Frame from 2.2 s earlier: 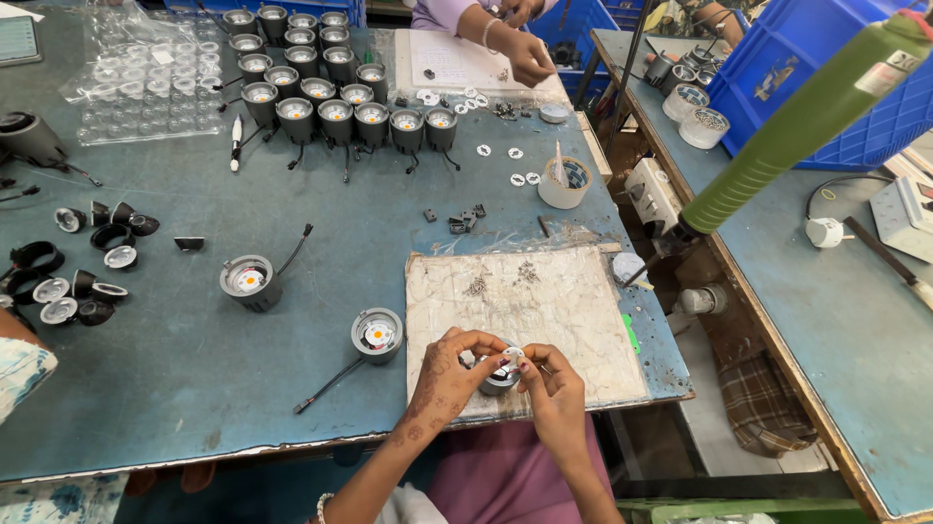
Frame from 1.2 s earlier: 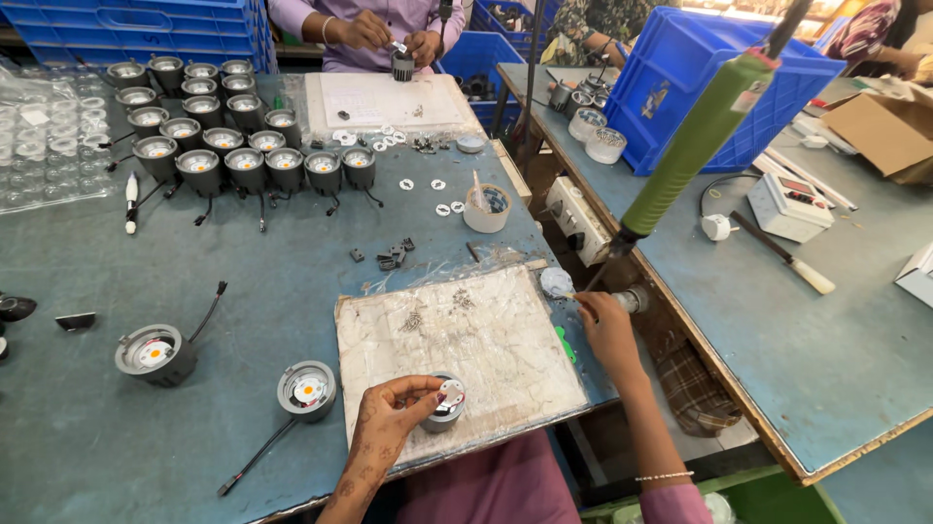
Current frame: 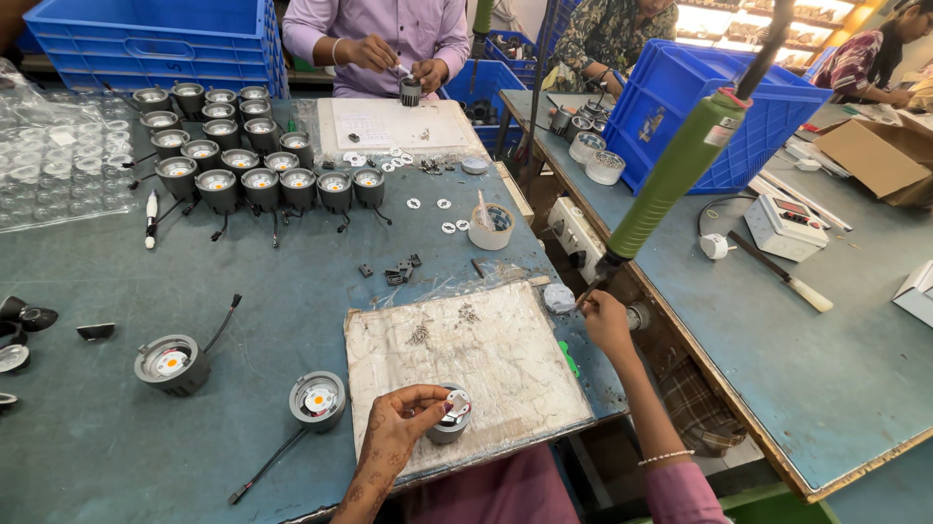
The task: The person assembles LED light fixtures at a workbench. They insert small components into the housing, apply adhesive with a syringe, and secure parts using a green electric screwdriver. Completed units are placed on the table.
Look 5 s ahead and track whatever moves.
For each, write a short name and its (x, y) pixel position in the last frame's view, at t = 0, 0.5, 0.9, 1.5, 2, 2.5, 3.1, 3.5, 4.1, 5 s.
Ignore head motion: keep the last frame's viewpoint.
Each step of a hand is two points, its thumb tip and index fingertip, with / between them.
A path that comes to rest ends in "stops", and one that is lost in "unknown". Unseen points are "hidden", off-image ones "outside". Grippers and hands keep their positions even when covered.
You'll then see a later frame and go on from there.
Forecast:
thin adhesive applicator stick: (571, 306) (572, 304) (571, 305) (574, 312) (577, 331) (579, 317) (533, 365) (492, 404) (476, 406) (483, 409)
left hand: (446, 407)/(450, 399) (449, 407)/(452, 398) (448, 406)/(453, 398) (450, 406)/(454, 395) (449, 405)/(448, 379) (449, 404)/(446, 379) stops
right hand: (580, 295)/(575, 292) (577, 296)/(573, 291) (578, 298)/(575, 293) (584, 305)/(583, 302) (592, 330)/(587, 327) (590, 314)/(593, 311) (555, 378)/(552, 368) (510, 418)/(512, 403) (492, 428)/(493, 416) (506, 430)/(499, 410)

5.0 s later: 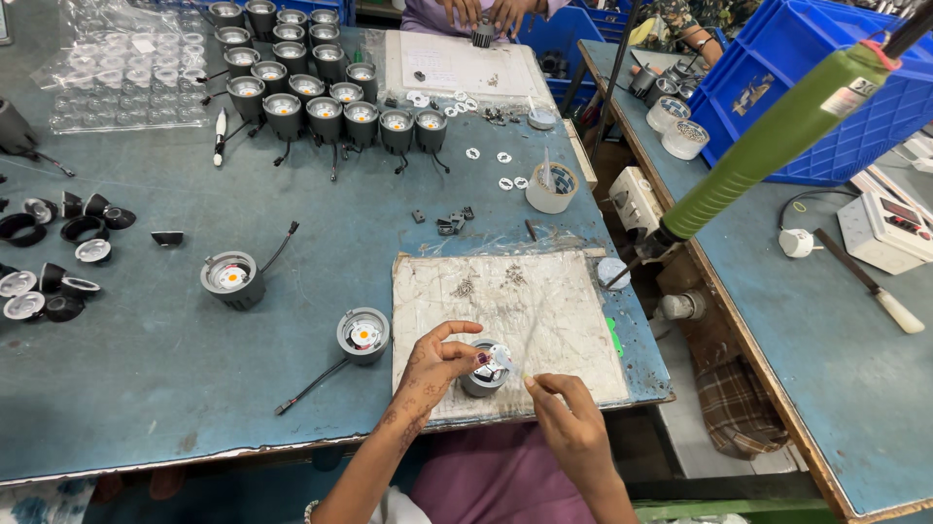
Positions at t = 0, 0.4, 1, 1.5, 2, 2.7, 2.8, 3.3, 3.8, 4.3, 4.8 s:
thin adhesive applicator stick: (518, 373) (527, 373) (528, 369) (528, 365) (537, 363) (623, 289) stops
left hand: (482, 359)/(482, 330) (482, 361)/(481, 330) (482, 361)/(479, 331) (482, 360)/(479, 331) (482, 359)/(479, 331) (479, 359)/(478, 330) (479, 359)/(478, 330) (478, 360)/(471, 329) (480, 361)/(470, 330) (482, 361)/(468, 333) (469, 378)/(481, 359)
right hand: (533, 396)/(531, 376) (547, 393)/(546, 377) (545, 388)/(545, 372) (545, 386)/(548, 373) (556, 381)/(555, 369) (627, 295)/(634, 284) (632, 305)/(644, 291) (513, 362)/(501, 356) (509, 361)/(502, 356) stops

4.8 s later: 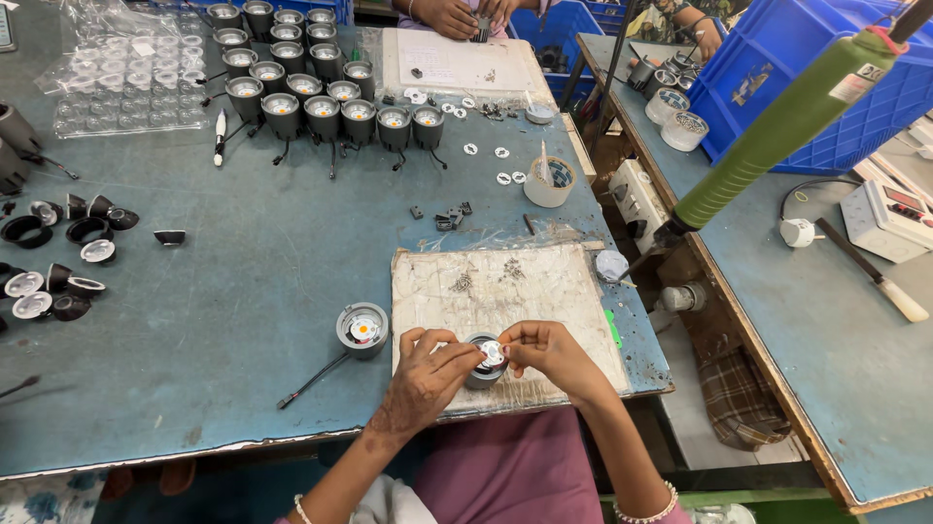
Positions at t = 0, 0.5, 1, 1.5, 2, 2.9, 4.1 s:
left hand: (469, 372)/(480, 352) (475, 371)/(477, 357) (473, 369)/(478, 355) (484, 363)/(478, 353) (477, 355)/(473, 344) (484, 354)/(479, 345) (496, 367)/(469, 330)

